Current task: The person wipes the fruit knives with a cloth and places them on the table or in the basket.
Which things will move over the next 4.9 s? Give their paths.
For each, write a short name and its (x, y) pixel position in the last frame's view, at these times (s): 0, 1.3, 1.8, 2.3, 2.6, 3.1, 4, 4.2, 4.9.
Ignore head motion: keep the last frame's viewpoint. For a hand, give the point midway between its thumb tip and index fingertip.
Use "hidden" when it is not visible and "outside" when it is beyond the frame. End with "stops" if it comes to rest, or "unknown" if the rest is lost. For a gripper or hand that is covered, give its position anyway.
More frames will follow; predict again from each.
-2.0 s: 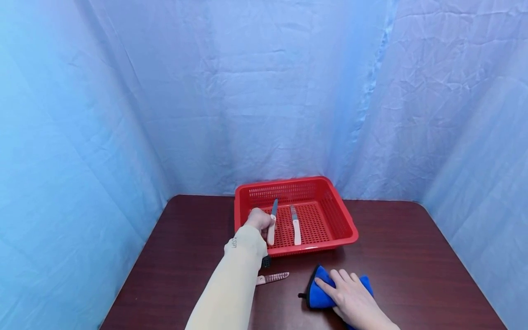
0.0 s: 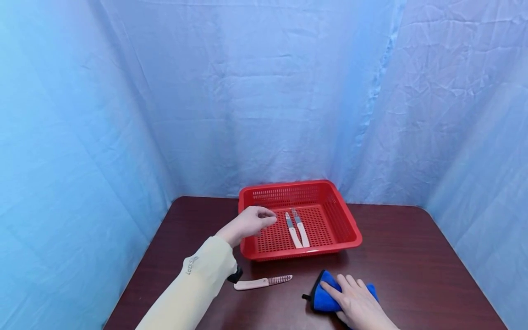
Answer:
left hand: (278, 218) (267, 261) (265, 282) (263, 285) (261, 287) (259, 285) (255, 292) (255, 292) (259, 285)

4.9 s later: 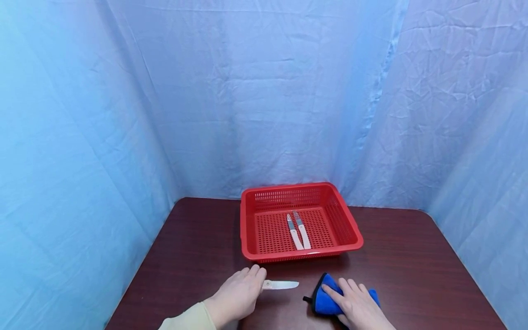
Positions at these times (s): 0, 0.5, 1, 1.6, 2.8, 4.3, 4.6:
fruit knife with pale handle: (267, 285) (271, 254) (273, 228) (283, 228) (280, 234) (278, 235) (275, 234)
blue cloth with black trim: (342, 296) (341, 291) (336, 273) (324, 252) (338, 247) stops
left hand: (261, 285) (267, 257) (267, 233) (277, 233) (276, 234) stops
right hand: (327, 302) (326, 293) (319, 273) (309, 256) (323, 250) stops

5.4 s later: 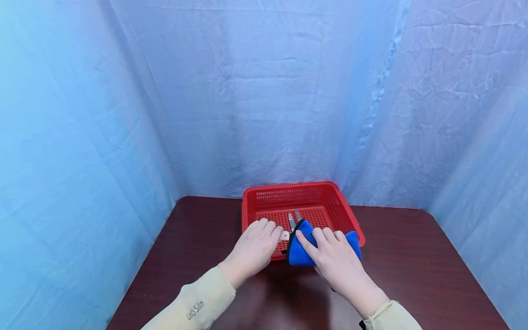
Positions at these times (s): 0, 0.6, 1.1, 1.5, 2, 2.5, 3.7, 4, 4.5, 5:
fruit knife with pale handle: (284, 236) (279, 235) (277, 233) (285, 235) (282, 235) (278, 231) (281, 235) (280, 234) (274, 232) (274, 231)
blue cloth with black trim: (323, 247) (337, 245) (332, 241) (321, 246) (332, 245) (340, 240) (333, 247) (339, 246) (346, 243) (339, 242)
left hand: (280, 239) (276, 236) (276, 234) (281, 239) (279, 237) (276, 231) (280, 237) (279, 236) (273, 233) (269, 230)
right hand: (306, 250) (321, 247) (316, 246) (305, 248) (316, 249) (323, 244) (315, 248) (322, 248) (329, 247) (322, 248)

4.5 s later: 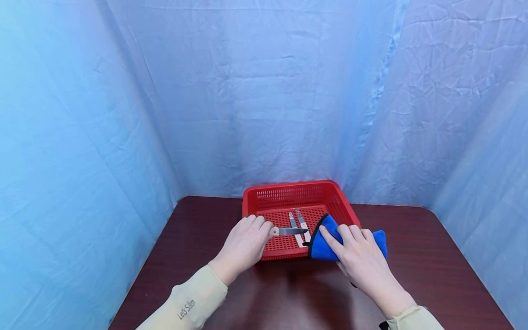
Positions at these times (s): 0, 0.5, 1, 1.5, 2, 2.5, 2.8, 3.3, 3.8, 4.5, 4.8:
fruit knife with pale handle: (274, 231) (274, 229) (274, 230) (281, 234) (284, 236) (278, 232) (274, 229) (282, 232) (283, 235) (275, 230) (275, 231)
blue cloth with black trim: (346, 241) (339, 241) (333, 242) (320, 246) (324, 247) (334, 243) (339, 240) (324, 242) (323, 244) (339, 241) (337, 241)
right hand: (329, 246) (322, 247) (316, 246) (302, 249) (305, 248) (316, 247) (322, 245) (305, 246) (306, 248) (322, 247) (320, 247)

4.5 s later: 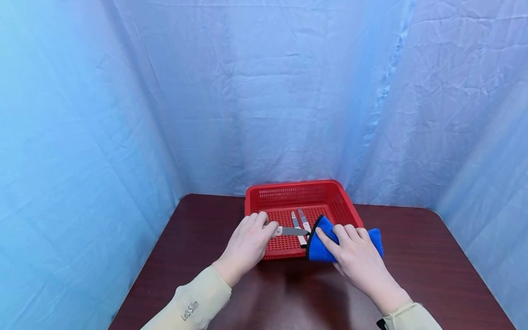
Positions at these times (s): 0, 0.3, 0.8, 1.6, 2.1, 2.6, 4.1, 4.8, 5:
blue cloth with black trim: (342, 242) (341, 242) (324, 244) (337, 244) (342, 242) (326, 243) (328, 243) (332, 246) (336, 245)
right hand: (325, 248) (323, 247) (305, 249) (318, 249) (324, 248) (307, 248) (309, 246) (314, 249) (317, 249)

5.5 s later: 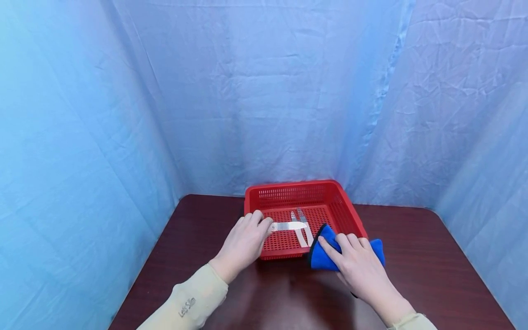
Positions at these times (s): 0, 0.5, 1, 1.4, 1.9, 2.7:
fruit knife with pale handle: (275, 226) (273, 213) (272, 203) (277, 207) (279, 214) (287, 229)
blue cloth with black trim: (346, 252) (341, 278) (335, 291) (333, 293) (334, 296) (335, 298)
left hand: (272, 227) (272, 218) (276, 209) (281, 207) (283, 214) (284, 218)
right hand: (326, 257) (322, 281) (317, 294) (316, 299) (317, 302) (317, 304)

